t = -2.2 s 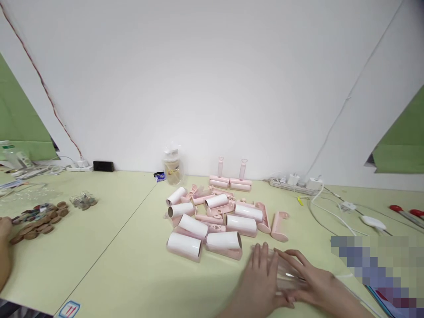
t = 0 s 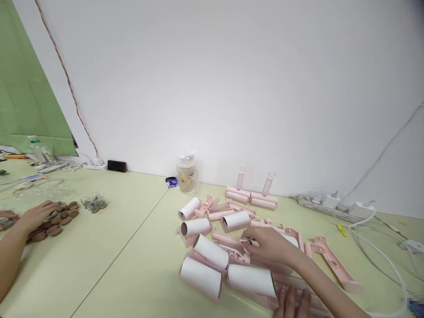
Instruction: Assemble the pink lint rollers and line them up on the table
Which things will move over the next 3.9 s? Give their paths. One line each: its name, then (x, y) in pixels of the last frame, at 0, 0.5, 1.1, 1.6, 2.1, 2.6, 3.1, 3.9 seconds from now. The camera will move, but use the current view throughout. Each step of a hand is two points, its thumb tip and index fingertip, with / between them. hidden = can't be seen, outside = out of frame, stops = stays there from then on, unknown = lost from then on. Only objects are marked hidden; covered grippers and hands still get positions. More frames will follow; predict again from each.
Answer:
white roll in clear pink cover: (236, 221) (236, 221) (236, 221) (236, 221) (236, 221) (236, 221) (238, 223) (226, 236)
white roll in clear pink cover: (286, 240) (286, 240) (286, 240) (286, 240) (286, 240) (279, 238) (266, 230) (232, 223)
translucent pink handle: hidden (313, 312) (315, 312) (306, 312) outside outside stops
pink plastic roller frame: (230, 241) (222, 216) (312, 257) (319, 263) stops
right hand: (244, 242)/(246, 249) (240, 224)/(241, 225) (300, 230)/(297, 235) (227, 227)/(227, 223) outside (297, 245)/(286, 236) (275, 233)/(271, 224) (238, 222)/(235, 217)

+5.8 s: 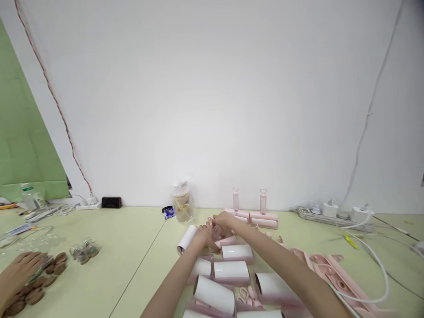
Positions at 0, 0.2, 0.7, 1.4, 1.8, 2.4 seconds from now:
pair of translucent pink handles: (216, 231) (216, 231) (280, 214) (392, 269) (404, 310) outside
pink plastic roller frame: (227, 241) (227, 241) (235, 241) (238, 241) (285, 240) (416, 282)
left hand: (218, 238)/(215, 230) (218, 239)/(215, 231) (221, 241)/(219, 234) (218, 236)/(216, 230) (247, 230)/(244, 224) (378, 280)/(362, 266)
right hand: (215, 233)/(213, 229) (216, 232)/(213, 228) (278, 220)/(277, 215) (380, 272)/(401, 291) unknown

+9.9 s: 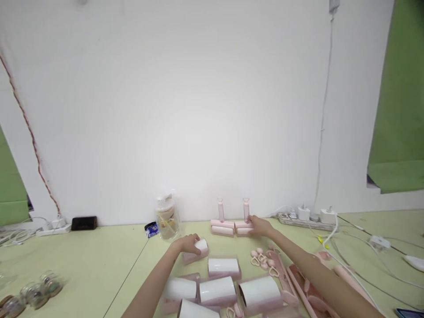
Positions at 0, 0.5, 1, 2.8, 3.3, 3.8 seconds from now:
pink lint roller with white roll: (245, 227) (249, 259) outside hidden hidden outside
translucent pink handle with heart loop: (246, 209) (257, 220) outside outside stops
left hand: (200, 244)/(199, 238) (234, 304)/(215, 246) outside unknown
right hand: (246, 223)/(246, 218) (257, 273)/(255, 253) outside unknown

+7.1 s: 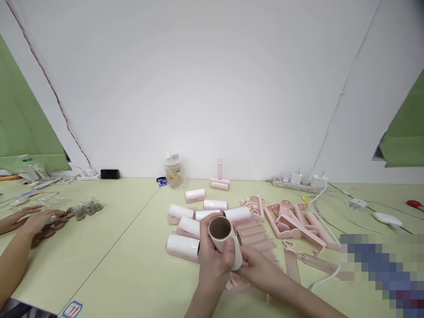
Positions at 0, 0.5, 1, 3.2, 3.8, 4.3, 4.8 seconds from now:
pink lint roller with white roll: (225, 240) (228, 274) (203, 281) hidden hidden hidden hidden
translucent pink handle with heart loop: (321, 264) (321, 264) (321, 264) (321, 264) (328, 236) (300, 253) (245, 256)
clear pink roller cover: (237, 283) (241, 276) (235, 301) hidden hidden hidden hidden
thin metal prying tool: (238, 240) (293, 228) (307, 280) hidden hidden hidden hidden
left hand: (229, 231)/(218, 216) (234, 291)/(234, 266) (226, 312)/(230, 289) unknown
right hand: (224, 271)/(223, 267) (284, 237)/(291, 250) (307, 303)/(306, 291) unknown

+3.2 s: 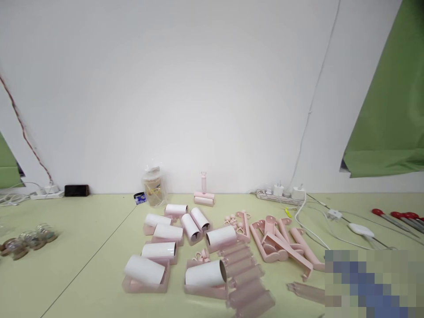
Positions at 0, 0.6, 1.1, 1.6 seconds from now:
translucent pink handle with heart loop: (308, 292) (316, 261) (289, 286) (229, 299)

